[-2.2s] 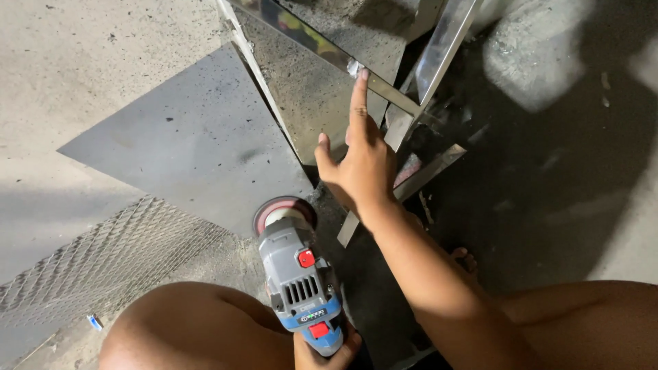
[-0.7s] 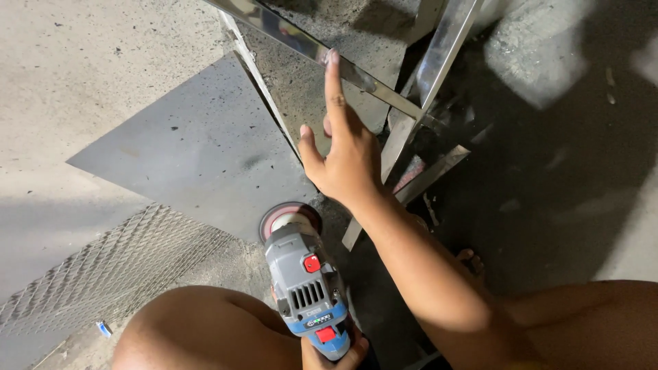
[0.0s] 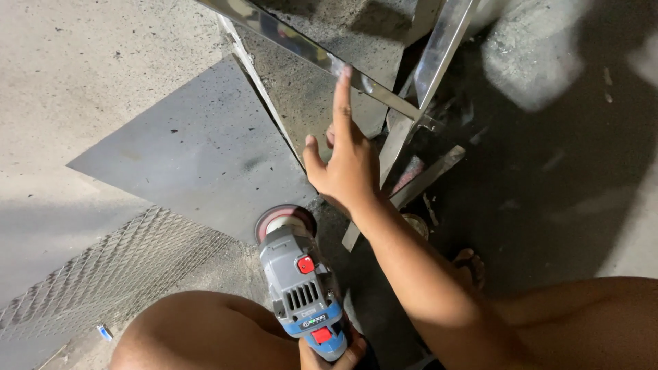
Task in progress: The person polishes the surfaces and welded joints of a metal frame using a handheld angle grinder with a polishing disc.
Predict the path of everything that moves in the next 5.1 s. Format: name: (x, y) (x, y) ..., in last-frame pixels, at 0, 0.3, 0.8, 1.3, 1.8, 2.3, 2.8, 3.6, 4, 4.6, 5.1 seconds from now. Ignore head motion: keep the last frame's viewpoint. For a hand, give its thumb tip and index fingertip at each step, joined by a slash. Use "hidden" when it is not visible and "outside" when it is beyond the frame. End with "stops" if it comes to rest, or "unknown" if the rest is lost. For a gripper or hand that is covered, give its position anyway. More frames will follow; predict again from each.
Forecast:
left hand: (358, 347)/(339, 321) (357, 342)/(331, 318) (353, 343)/(334, 317) (353, 344)/(330, 315) (355, 344)/(341, 319) (354, 346)/(335, 317) (354, 345)/(333, 316) (355, 341)/(331, 314) (355, 343)/(332, 315) (355, 345)/(329, 318) (353, 346)/(324, 315)
right hand: (316, 136)/(348, 79) (335, 141)/(390, 98) (338, 144)/(383, 100) (341, 142)/(383, 100) (361, 142)/(402, 104) (371, 141)/(416, 103) (354, 148)/(408, 108) (331, 129)/(366, 75) (364, 143)/(403, 102) (347, 138)/(404, 104) (328, 137)/(370, 93)

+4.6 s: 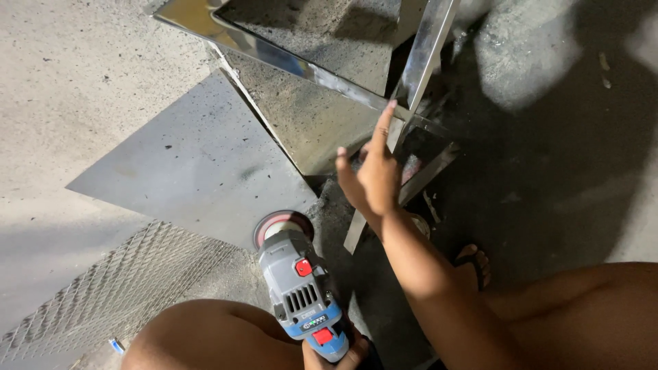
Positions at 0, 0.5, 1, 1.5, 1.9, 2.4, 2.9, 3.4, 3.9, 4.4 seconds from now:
blue and grey cordless angle grinder: (305, 308) (304, 309) (305, 305) (304, 310) (304, 309) (304, 307) (303, 306) (303, 303) (306, 294) (320, 283)
left hand: (361, 347)/(334, 320) (360, 347)/(329, 317) (359, 344)/(333, 318) (360, 346)/(332, 320) (362, 346)/(331, 317) (359, 345)/(334, 318) (360, 345)/(335, 316) (358, 342)/(335, 318) (361, 338)/(335, 314) (370, 333)/(356, 312)
right hand: (341, 140)/(396, 103) (323, 141)/(360, 95) (300, 135)/(341, 82) (342, 147)/(392, 109) (314, 134)/(336, 84) (348, 145)/(385, 99) (321, 140)/(349, 88) (368, 157)/(409, 116) (367, 150)/(413, 116) (383, 198)/(399, 170)

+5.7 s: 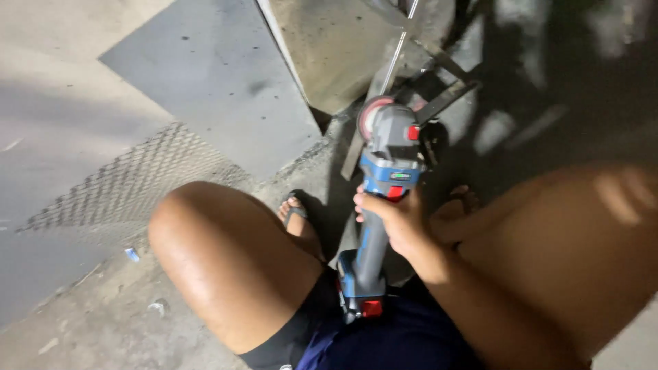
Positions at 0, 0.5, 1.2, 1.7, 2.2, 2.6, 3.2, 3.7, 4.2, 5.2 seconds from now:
blue and grey cordless angle grinder: (389, 180) (392, 190) (459, 85) (448, 105) (444, 72) (423, 69) (407, 79) (407, 85) (407, 81) (411, 89)
right hand: (358, 199)/(370, 190) (357, 197)/(366, 194) (428, 101)/(419, 102) (419, 114)/(415, 109) (407, 90)/(424, 55) (385, 86)/(394, 62) (373, 91)/(379, 74) (371, 95)/(377, 77) (370, 93)/(378, 69) (378, 101)/(385, 82)

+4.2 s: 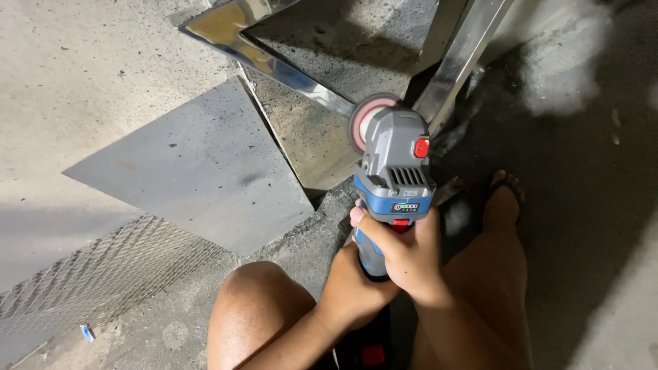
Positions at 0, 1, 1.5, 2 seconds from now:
right hand: (360, 217)/(367, 195) (367, 220)/(374, 201) (366, 219)/(372, 199) (345, 216)/(365, 198)

